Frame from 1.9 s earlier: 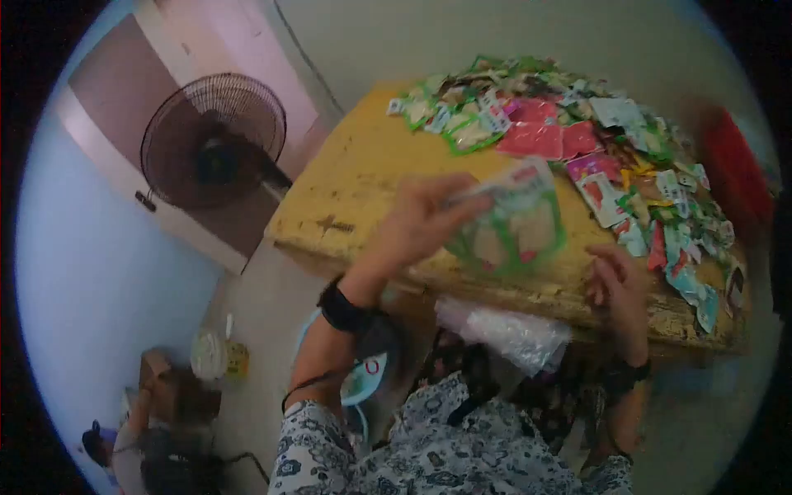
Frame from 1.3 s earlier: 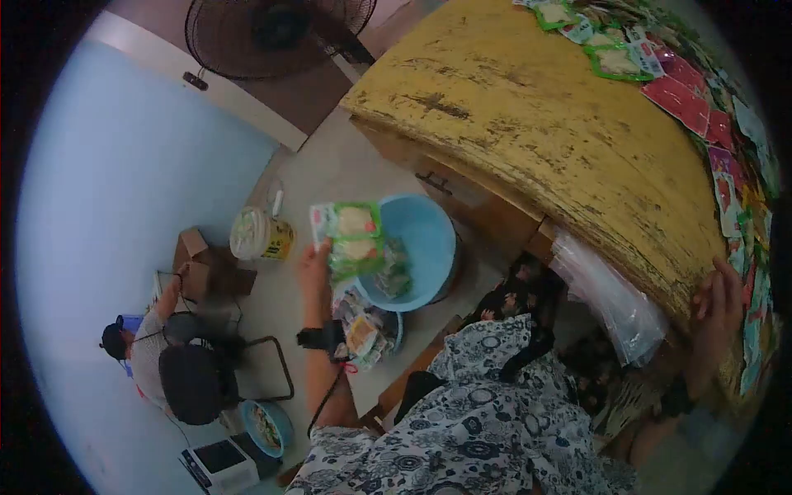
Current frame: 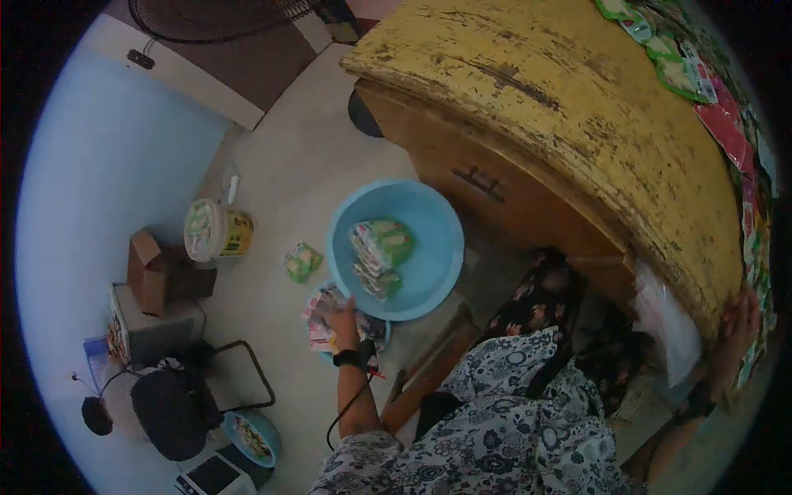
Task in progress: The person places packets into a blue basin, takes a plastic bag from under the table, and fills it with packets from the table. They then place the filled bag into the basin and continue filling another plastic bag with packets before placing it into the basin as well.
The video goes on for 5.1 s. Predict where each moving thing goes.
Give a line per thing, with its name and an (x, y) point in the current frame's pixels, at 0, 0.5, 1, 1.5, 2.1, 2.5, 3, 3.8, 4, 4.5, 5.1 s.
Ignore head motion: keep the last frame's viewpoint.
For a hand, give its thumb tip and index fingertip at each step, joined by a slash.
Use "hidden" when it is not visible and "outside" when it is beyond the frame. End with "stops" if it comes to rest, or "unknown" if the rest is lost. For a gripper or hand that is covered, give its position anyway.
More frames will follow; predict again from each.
large light blue plastic basin: (396, 250) (396, 247) (325, 247) (211, 222) outside outside outside outside stops
left hand: (360, 309)/(346, 298) (392, 302)/(391, 300) (347, 323)/(340, 316) (203, 353)/(207, 329) outside outside outside (542, 107)/(536, 95) (453, 246)/(454, 236) (638, 218)/(624, 182) (628, 136)/(623, 121)
right hand: (744, 303)/(745, 286) (741, 308)/(745, 283) (736, 296)/(741, 283) (735, 302)/(734, 292) (734, 316)/(734, 308) (734, 317)/(734, 307) (736, 312)/(735, 302) (737, 309)/(736, 297) (735, 304)/(733, 292) (734, 309)/(734, 295) (730, 316)/(729, 306)

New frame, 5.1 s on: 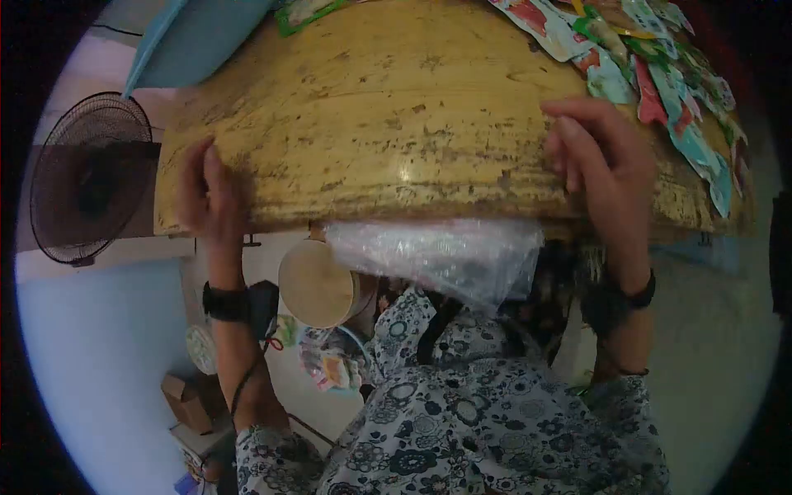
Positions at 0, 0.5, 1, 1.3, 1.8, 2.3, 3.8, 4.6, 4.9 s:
clear plastic zip bag: hidden hidden hidden hidden hidden hidden (436, 275) (431, 276) (447, 331)
left hand: (211, 152)/(210, 142) (218, 149)/(214, 139) (219, 151)/(216, 138) (225, 145)/(222, 135) (232, 141)/(231, 132) (254, 157)/(242, 125) (243, 163)/(245, 142) (236, 265)/(278, 205) (336, 280)/(363, 233)
right hand: (566, 124)/(551, 113) (561, 136)/(548, 115) (560, 113)/(550, 98) (540, 111)/(529, 97) (545, 119)/(536, 108) (568, 172)/(559, 154) (537, 303)/(542, 295) (475, 333)/(477, 346) (498, 415)/(489, 421)

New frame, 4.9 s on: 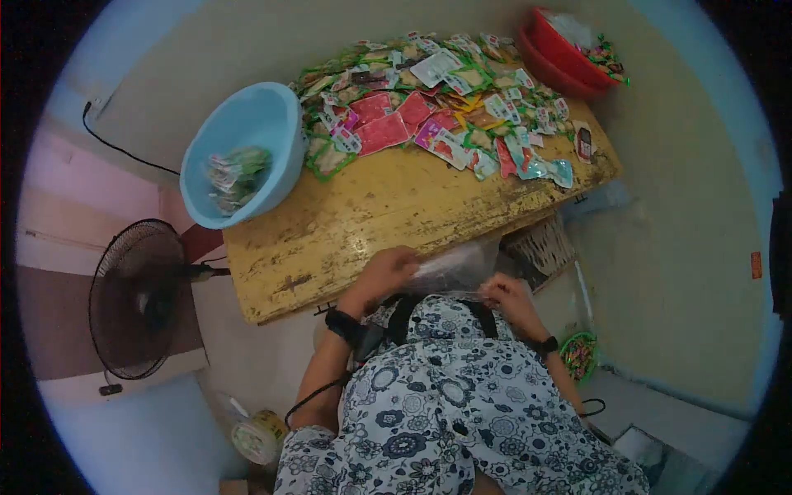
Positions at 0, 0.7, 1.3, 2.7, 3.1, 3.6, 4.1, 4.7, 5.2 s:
large light blue plastic basin: (243, 155) (243, 155) (243, 155) (243, 155) (243, 155) (243, 155) (243, 155) (245, 160) (249, 221)
clear plastic zip bag: (455, 269) (386, 195) (261, 350) (445, 164) (411, 192) (364, 204) (353, 186) (419, 172) (414, 175)
left hand: (418, 267)/(414, 255) (377, 231)/(368, 213) (224, 352)/(232, 358) (406, 159)/(420, 169) (379, 199)/(381, 204) (327, 208)/(321, 206) (375, 184)/(385, 192) (267, 210)/(252, 201) (258, 276)/(262, 275)
right hand: (486, 288)/(486, 295) (377, 179)/(374, 190) (360, 240)/(366, 243) (466, 179)/(469, 191) (447, 195)/(449, 209) (404, 211)/(399, 198) (385, 207)/(379, 187) (405, 205)/(397, 192) (400, 203)/(388, 188)

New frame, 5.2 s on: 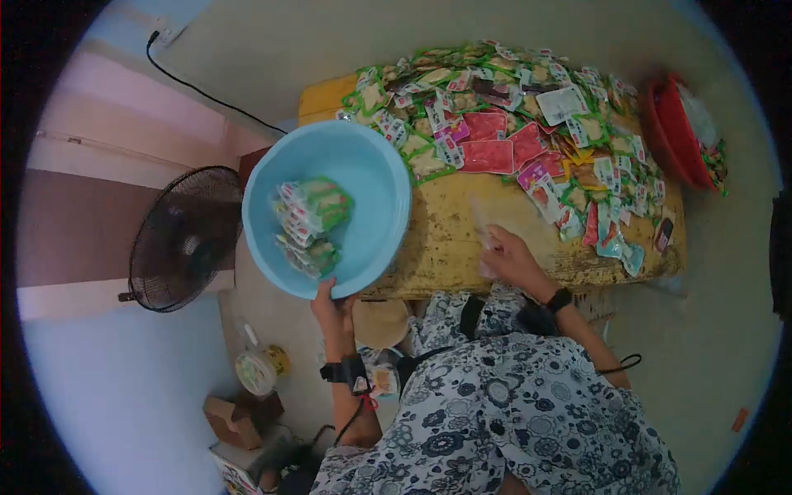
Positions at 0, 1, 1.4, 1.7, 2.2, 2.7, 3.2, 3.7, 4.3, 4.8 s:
clear plastic zip bag: (510, 233) (469, 246) (466, 265) (409, 305) (486, 252) (486, 253) (458, 263) (486, 252) (484, 251) (495, 244)
red snack packet: (486, 156) (486, 156) (486, 156) (486, 156) (486, 156) (486, 156) (486, 156) (486, 156) (480, 163) (535, 212)
left hand: (328, 279)/(331, 274) (464, 254)/(468, 259) (463, 265)/(459, 276) (415, 300)/(398, 312) (478, 250)/(471, 258) (483, 266)/(483, 271) (456, 240)/(457, 241) (485, 239)/(481, 240) (479, 243)/(477, 240) (489, 232)/(488, 238)
right hand: (487, 255)/(481, 233) (483, 278)/(489, 254) (471, 282)/(464, 274) (401, 312)/(388, 322) (488, 243)/(485, 247) (489, 258)/(479, 241) (459, 266)/(456, 258) (519, 210)/(519, 206) (496, 167)/(504, 162) (560, 215)/(560, 210)

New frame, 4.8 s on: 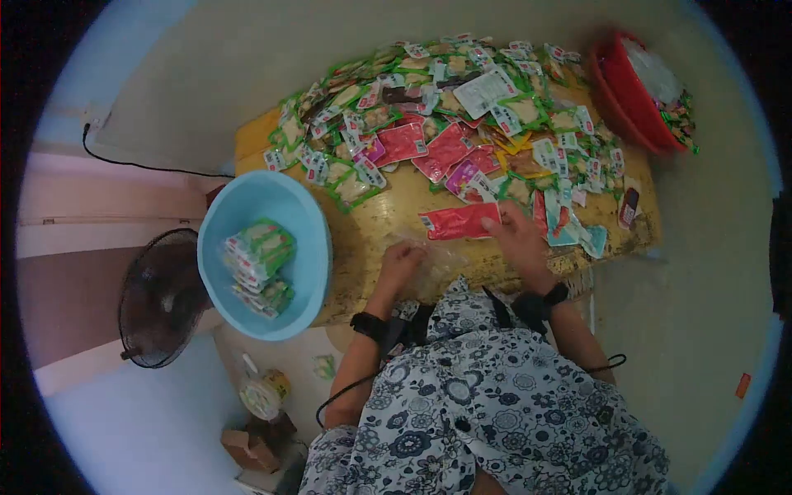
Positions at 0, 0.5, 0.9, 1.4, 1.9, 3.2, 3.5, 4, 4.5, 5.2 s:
clear plastic zip bag: (431, 260) (434, 256) (442, 262) (426, 259) (416, 250) (411, 253) (405, 254) (406, 260) (409, 279) (421, 263)
red snack packet: (462, 222) (458, 249) (460, 249) (424, 252) (410, 249) (410, 271) (404, 270) (404, 273) (414, 275) (427, 278)
red snack packet: (444, 151) (444, 151) (444, 151) (444, 151) (444, 151) (444, 151) (435, 157) (448, 152) (414, 233) (500, 240)
left hand: (422, 249)/(423, 254) (426, 247)/(429, 260) (445, 252)/(448, 259) (461, 274)/(458, 279) (447, 265)/(446, 258) (380, 250)/(368, 232) (377, 253)/(370, 235) (375, 271)/(370, 259) (424, 261)/(429, 252) (435, 263)/(420, 266)
right hand: (486, 222)/(487, 215) (485, 251)/(487, 245) (475, 251)/(478, 244) (455, 254)/(457, 252) (444, 249)/(442, 250) (459, 152)/(457, 141) (454, 144)/(441, 121) (462, 148)/(463, 136) (444, 267)/(441, 259) (516, 241)/(513, 236)

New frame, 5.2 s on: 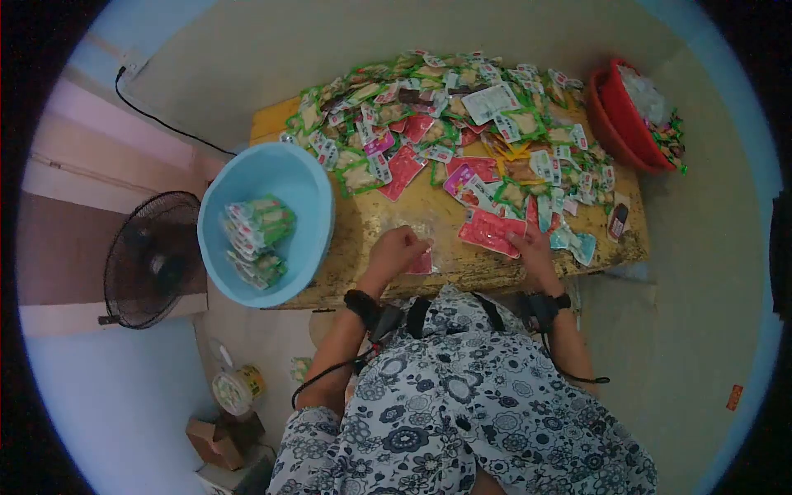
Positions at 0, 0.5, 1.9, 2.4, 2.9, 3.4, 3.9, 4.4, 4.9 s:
clear plastic zip bag: (416, 245) (408, 248) (402, 235) (398, 231) (395, 229) (399, 233) (402, 237) (407, 244) (402, 239)
red snack packet: (420, 261) (390, 259) hidden hidden hidden hidden hidden (389, 258) (381, 247)
red snack packet: (493, 231) (467, 240) (396, 227) (393, 226) (391, 226) (394, 228) (397, 228) (400, 229) (399, 223)
red snack packet: (401, 171) (401, 171) (401, 171) (401, 171) (394, 184) (463, 207) (460, 247) (412, 241) (401, 238)
left hand: (429, 245)/(414, 249) (450, 246)/(436, 249) (434, 255)/(438, 256) (419, 247)/(421, 254) (419, 255)/(422, 255) (423, 257)/(428, 258) (437, 254)/(440, 256) (447, 260)/(450, 258) (434, 249)/(434, 252)
right hand: (508, 234)/(505, 230) (487, 246)/(483, 238) (428, 226)/(425, 234) (414, 171)/(409, 164) (403, 174)/(395, 162) (470, 197)/(471, 189) (468, 254)/(464, 246) (435, 268)/(430, 265) (445, 230)/(445, 233)

